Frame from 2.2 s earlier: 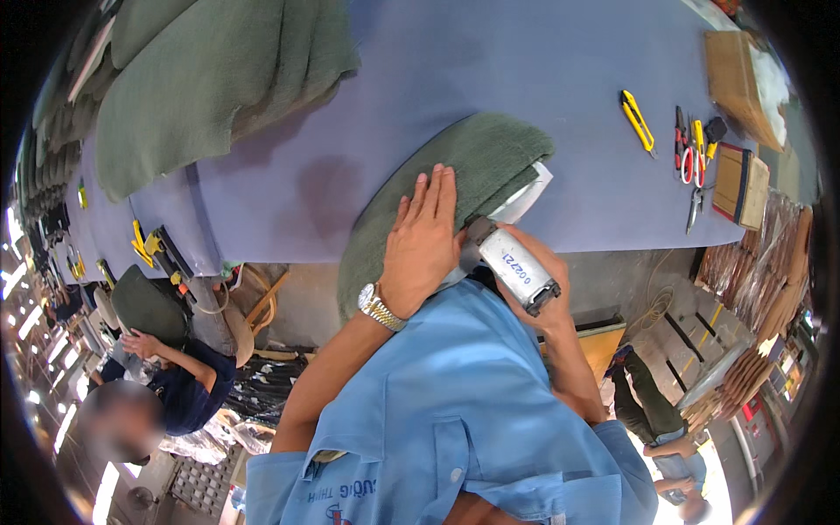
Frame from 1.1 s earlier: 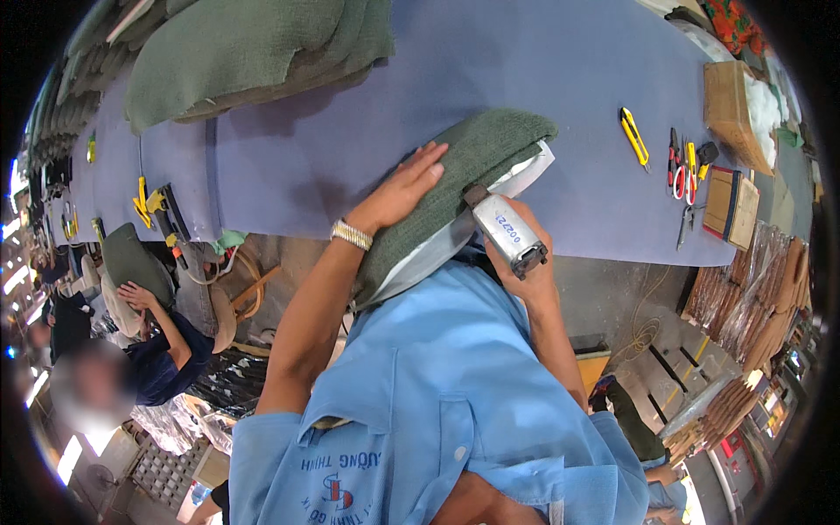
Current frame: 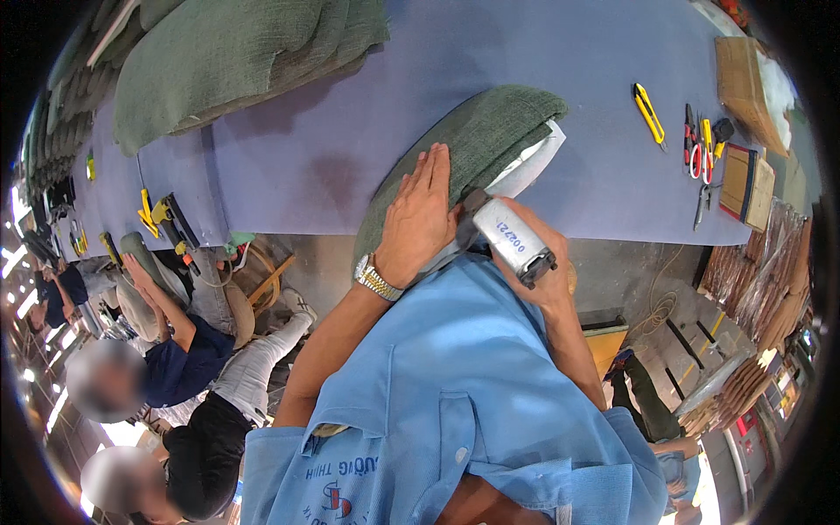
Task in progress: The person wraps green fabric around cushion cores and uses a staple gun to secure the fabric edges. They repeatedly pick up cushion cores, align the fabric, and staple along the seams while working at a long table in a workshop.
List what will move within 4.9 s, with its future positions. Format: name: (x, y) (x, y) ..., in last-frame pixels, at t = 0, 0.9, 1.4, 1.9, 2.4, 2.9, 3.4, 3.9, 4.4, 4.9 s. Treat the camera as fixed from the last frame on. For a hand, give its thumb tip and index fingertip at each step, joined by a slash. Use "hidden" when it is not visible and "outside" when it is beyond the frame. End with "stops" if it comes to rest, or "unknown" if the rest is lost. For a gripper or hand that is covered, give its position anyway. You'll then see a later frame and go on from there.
green fabric-covered cushion with white lining: (455, 171) (456, 170) (465, 185) (443, 202) (434, 194) (383, 153) stops
silver pneumatic staple gun: (509, 238) (503, 246) (593, 193) (588, 170) stops
left hand: (447, 207)/(439, 145) (448, 204)/(444, 149) (463, 199)/(457, 142) (476, 207)/(464, 146) (362, 237)/(364, 222) (346, 214)/(333, 208) (407, 280)/(404, 278) (393, 301)/(390, 297) (458, 309)/(455, 298) (485, 298)/(482, 296)
right hand: (494, 248)/(500, 199) (483, 259)/(488, 210) (582, 205)/(599, 171) (553, 127)/(542, 83) (566, 96)/(551, 62) (554, 104)/(552, 78) (557, 141)/(560, 128) (516, 170)/(524, 142) (513, 193)/(520, 165) (502, 176)/(492, 166)

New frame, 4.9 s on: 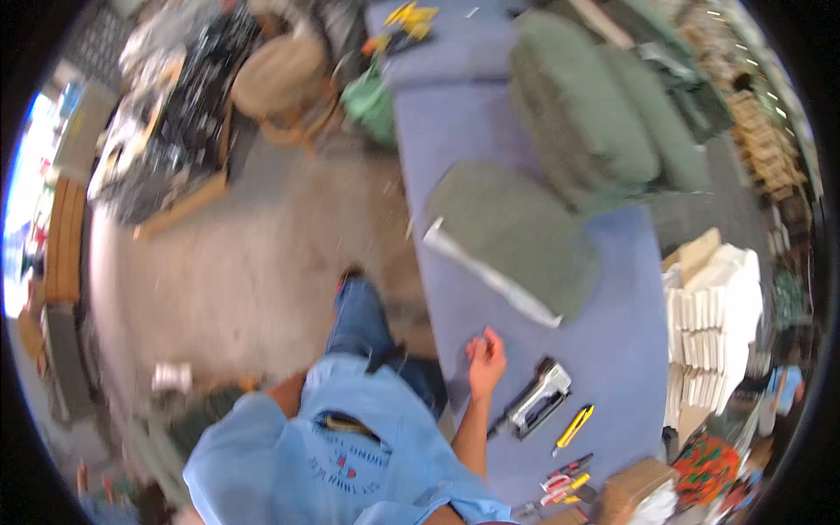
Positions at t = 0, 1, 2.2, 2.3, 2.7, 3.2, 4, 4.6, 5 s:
green fabric-covered cushion with white lining: (512, 239) (511, 229) (521, 243) (523, 239) (521, 249) (525, 253) (525, 271) (477, 254) (469, 271)
round wooden stool: hidden (374, 399) (369, 308) (372, 296) (398, 306) stops
left hand: (325, 365)/(324, 361) (363, 390)/(363, 390) (319, 276)/(319, 279) (318, 258)/(320, 262) (383, 194)/(389, 179) (429, 195)/(467, 187) (454, 248)/(483, 223) (387, 235)/(411, 196) (380, 267)/(408, 228)
right hand: (484, 341)/(488, 331) (478, 188)/(483, 171) (456, 158)/(465, 156) (455, 154)/(463, 151) (534, 303)/(535, 299) (547, 317)/(543, 315) (566, 319)/(563, 314) (507, 248)/(492, 266) (503, 281)/(482, 293)

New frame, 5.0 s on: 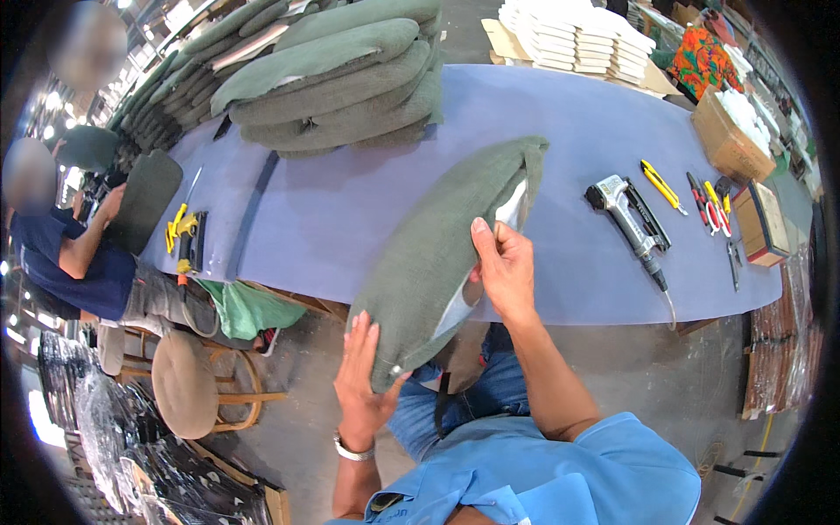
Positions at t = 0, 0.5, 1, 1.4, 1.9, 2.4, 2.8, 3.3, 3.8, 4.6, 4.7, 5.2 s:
green fabric-covered cushion with white lining: (446, 256) (395, 214) (401, 202) (417, 188) (439, 188) (465, 212) (491, 213) (471, 227) (480, 213) (488, 211) (480, 211) (455, 202)
silver pneumatic staple gun: (629, 219) (629, 219) (629, 219) (629, 219) (629, 219) (624, 210) (645, 198) (578, 221) (553, 233) (485, 256) (485, 248) (496, 215)
left hand: (409, 372)/(370, 320) (346, 157)/(371, 167) (415, 147)/(428, 168) (442, 129)/(425, 155) (440, 172)/(429, 149) (476, 196)/(451, 160) (496, 201)/(471, 177) (482, 214)/(456, 181) (480, 224)/(459, 173) (440, 231)/(454, 169) (431, 238)/(442, 171) (423, 184)/(429, 171)
right hand: (473, 220)/(481, 252) (410, 175)/(404, 208) (427, 161)/(416, 191) (451, 140)/(437, 167) (454, 161)/(433, 181) (621, 222)/(632, 200) (645, 193)/(647, 184) (558, 247)/(556, 220) (532, 262)/(530, 235) (495, 287)/(499, 247) (482, 282)/(486, 235) (480, 252)/(483, 207)

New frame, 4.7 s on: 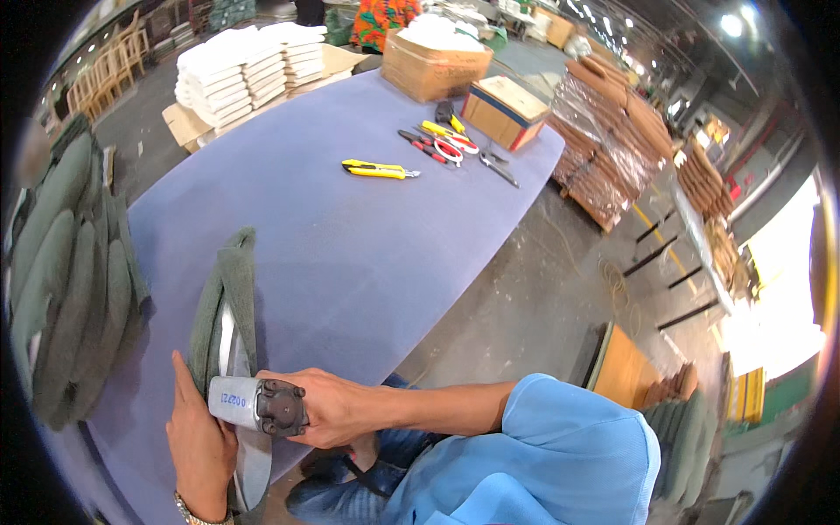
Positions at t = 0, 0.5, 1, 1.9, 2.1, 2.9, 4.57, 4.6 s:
green fabric-covered cushion with white lining: (230, 367) (206, 374) (212, 337) (230, 388) (245, 353) (221, 345) (226, 401) (223, 399)
silver pneumatic staple gun: (259, 404) (241, 383) (244, 394) (284, 385) (281, 394) (255, 427) (293, 414) (294, 415)
left hand: (220, 419)/(176, 355) (171, 388)/(170, 357) (207, 409)/(185, 385) (230, 414)/(180, 380) (230, 420)/(187, 369) (216, 425)/(181, 377) (235, 440)/(183, 393) (235, 441)/(183, 393)
right hand: (283, 430)/(250, 388) (256, 417)/(225, 374) (249, 420)/(230, 390) (295, 418)/(274, 407) (308, 434)/(272, 395) (271, 445)/(256, 418) (313, 451)/(292, 433) (314, 452)/(291, 434)

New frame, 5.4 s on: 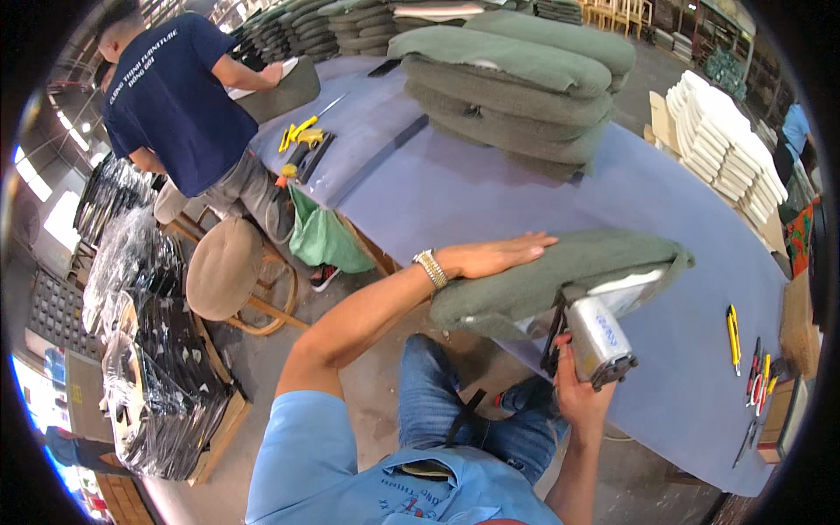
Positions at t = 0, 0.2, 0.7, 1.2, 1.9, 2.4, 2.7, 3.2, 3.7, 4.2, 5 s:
silver pneumatic staple gun: (591, 337) (585, 335) (567, 341) (570, 342) (568, 340) (561, 350) (558, 355) (546, 367) (538, 350) (528, 369) (525, 359)
left hand: (531, 253)/(542, 242) (539, 274)/(552, 247) (521, 293)/(543, 236) (515, 296)/(544, 237) (511, 305)/(534, 235) (505, 303)/(528, 240) (498, 306)/(529, 242) (489, 304)/(532, 244) (490, 313)/(511, 244) (479, 314)/(510, 250) (471, 307)/(513, 243)
right hand: (560, 352)/(562, 340) (555, 354)/(557, 341) (536, 369)/(556, 334) (536, 371)/(557, 336) (534, 366)/(550, 334) (527, 375)/(546, 342) (520, 374)/(543, 342) (514, 385)/(537, 347) (509, 373)/(530, 338) (503, 388)/(527, 343) (498, 382)/(519, 345)

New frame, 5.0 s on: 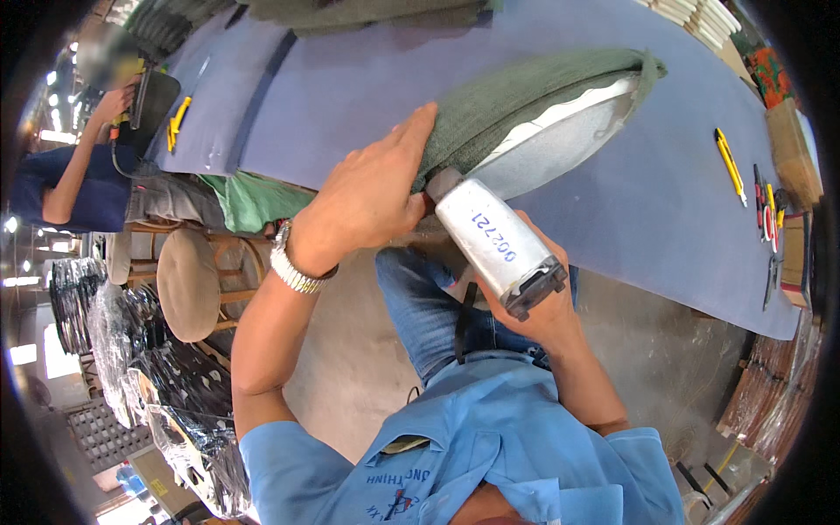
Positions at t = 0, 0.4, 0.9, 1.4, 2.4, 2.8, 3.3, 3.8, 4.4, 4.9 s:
green fabric-covered cushion with white lining: (499, 142) (515, 149) (526, 107) stops
silver pneumatic staple gun: (493, 241) (602, 274) (643, 272) (635, 284) (569, 204) (555, 201) (585, 202) (621, 224) (616, 216) (618, 223)
strip of metal staples: hidden hidden hidden hidden (773, 292) (773, 292) (773, 287) (747, 273) (720, 232) (680, 215)
left hand: (406, 200)/(425, 107) (480, 248)/(485, 176) (530, 193)/(531, 144) (580, 297)/(575, 244) (477, 271)/(471, 221) (472, 266)/(460, 216) (485, 268)/(484, 217) (511, 283)/(528, 228) stops
right hand: (472, 280)/(479, 227) (566, 304)/(577, 276) (639, 284)/(637, 237) (644, 294)/(634, 245) (715, 271)/(716, 263) (750, 234)/(756, 239) (757, 280)/(757, 282) (708, 241)/(709, 222) (707, 200)/(705, 184) (668, 190)/(662, 170)

